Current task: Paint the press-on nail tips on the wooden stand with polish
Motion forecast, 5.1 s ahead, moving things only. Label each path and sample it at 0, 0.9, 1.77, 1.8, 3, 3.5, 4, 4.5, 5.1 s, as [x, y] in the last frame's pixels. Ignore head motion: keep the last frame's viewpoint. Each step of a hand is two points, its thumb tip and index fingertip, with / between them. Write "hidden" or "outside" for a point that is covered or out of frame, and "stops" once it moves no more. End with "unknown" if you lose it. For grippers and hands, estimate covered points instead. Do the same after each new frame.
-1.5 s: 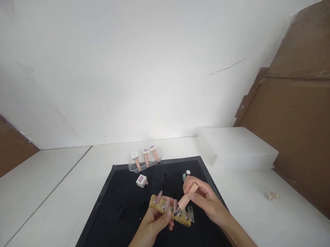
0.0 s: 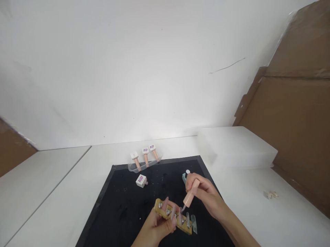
wooden stand with nail tips: [174, 216] [174, 217] [175, 216] [175, 215] [173, 217] [172, 216] [172, 218] [171, 217] [166, 204]
peach-handled nail polish brush: [191, 194] [190, 191] [188, 198] [189, 196] [188, 194] [187, 198] [187, 198] [191, 179] [182, 177]
left hand: [175, 217]/[177, 211] [176, 219]/[177, 213] [177, 216]/[178, 211] [177, 216]/[178, 211] [169, 212]/[166, 194] [169, 210]/[167, 196] [168, 211]/[167, 194] [169, 212]/[166, 195] [165, 206]/[167, 192]
right hand: [190, 186]/[190, 192] [188, 182]/[189, 189] [187, 189]/[188, 196] [187, 188]/[187, 194] [189, 188]/[187, 193] [190, 193]/[186, 198] [189, 193]/[186, 197] [193, 174]/[190, 177] [184, 176]/[180, 176]

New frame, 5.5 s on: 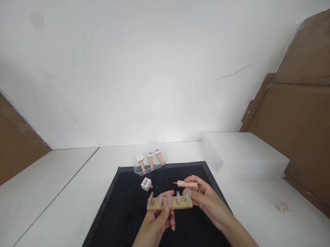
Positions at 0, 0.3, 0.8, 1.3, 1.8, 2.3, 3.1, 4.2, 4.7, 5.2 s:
wooden stand with nail tips: [170, 202] [170, 199] [164, 221] [170, 224] [175, 223] [176, 223] [178, 224] [176, 222] [175, 223] [175, 225]
peach-handled nail polish brush: [187, 184] [187, 184] [191, 181] [194, 192] [190, 194] [187, 196] [188, 196] [188, 199] [192, 196] [194, 193]
left hand: [169, 203]/[171, 192] [159, 197]/[160, 187] [153, 193]/[159, 192] [172, 198]/[174, 211] [172, 197]/[179, 209] [173, 196]/[179, 207] [175, 198]/[179, 206] [173, 194]/[180, 207] [172, 195]/[179, 207] [174, 197]/[179, 207]
right hand: [187, 189]/[186, 184] [187, 191]/[187, 184] [193, 181]/[189, 180] [197, 192]/[191, 187] [191, 195]/[186, 190] [187, 196]/[181, 193] [188, 196]/[183, 194] [189, 201]/[184, 200] [194, 196]/[189, 199] [194, 191]/[191, 194]

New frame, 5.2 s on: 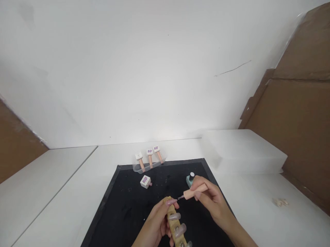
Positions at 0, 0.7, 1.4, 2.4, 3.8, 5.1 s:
wooden stand with nail tips: [175, 225] [180, 226] [181, 227] [180, 228] [164, 203] [165, 214]
peach-handled nail polish brush: [194, 191] [193, 198] [193, 196] [194, 193] [186, 185] [194, 193]
left hand: [173, 196]/[179, 206] [178, 206]/[184, 213] [179, 208]/[184, 214] [179, 207]/[183, 214] [170, 204]/[167, 193] [179, 214]/[176, 214]
right hand: [194, 189]/[192, 193] [194, 193]/[190, 197] [194, 188]/[189, 195] [194, 183]/[191, 193] [185, 189]/[183, 186] [195, 183]/[190, 191]

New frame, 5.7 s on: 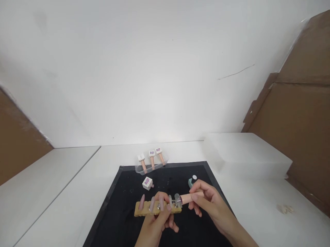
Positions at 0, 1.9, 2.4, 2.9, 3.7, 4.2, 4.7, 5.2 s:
wooden stand with nail tips: [158, 207] [153, 209] [154, 209] [158, 213] [170, 217] stops
peach-handled nail polish brush: [191, 198] [180, 207] [183, 213] [203, 191] [197, 203] [197, 199] [196, 202] [196, 207]
left hand: [172, 201]/[170, 204] [168, 200]/[165, 202] [169, 201]/[167, 204] [171, 208]/[169, 213] [185, 218]/[180, 220] [185, 221]/[179, 223] [184, 219]/[179, 223] [188, 223]/[180, 224]
right hand: [191, 193]/[191, 196] [187, 210]/[185, 229] [188, 217]/[181, 228] [203, 188]/[200, 188] [197, 194]/[195, 203] [199, 190]/[196, 197] [198, 193]/[194, 201] [196, 196]/[195, 207]

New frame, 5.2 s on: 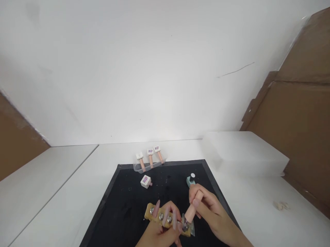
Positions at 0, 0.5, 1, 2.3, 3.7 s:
wooden stand with nail tips: [168, 219] [167, 220] [168, 223] [158, 207] [155, 205]
peach-handled nail polish brush: [193, 207] [198, 203] [195, 197] [188, 197] [181, 199]
left hand: [186, 223]/[177, 224] [185, 224]/[178, 224] [185, 224]/[178, 226] [171, 203]/[169, 201] [170, 199]/[170, 199]
right hand: [194, 196]/[192, 207] [198, 191]/[195, 201] [195, 188]/[194, 199] [188, 193]/[185, 195] [184, 204]/[177, 209]

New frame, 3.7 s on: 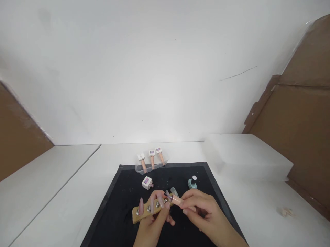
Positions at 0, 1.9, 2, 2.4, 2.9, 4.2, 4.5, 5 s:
wooden stand with nail tips: [155, 208] [166, 223] [166, 223] [164, 221] [169, 226] [169, 226] [171, 229] [172, 226]
peach-handled nail polish brush: [181, 203] [197, 203] [197, 203] [196, 209] [194, 210] [196, 211] [195, 205] [194, 208]
left hand: [170, 203]/[170, 202] [180, 225]/[176, 225] unknown
right hand: [183, 208]/[177, 213] [195, 198]/[193, 204] [197, 198]/[192, 201] [196, 200]/[192, 207] [186, 200]/[197, 210] [190, 199]/[200, 211] [189, 194]/[199, 211] [183, 199]/[199, 217]

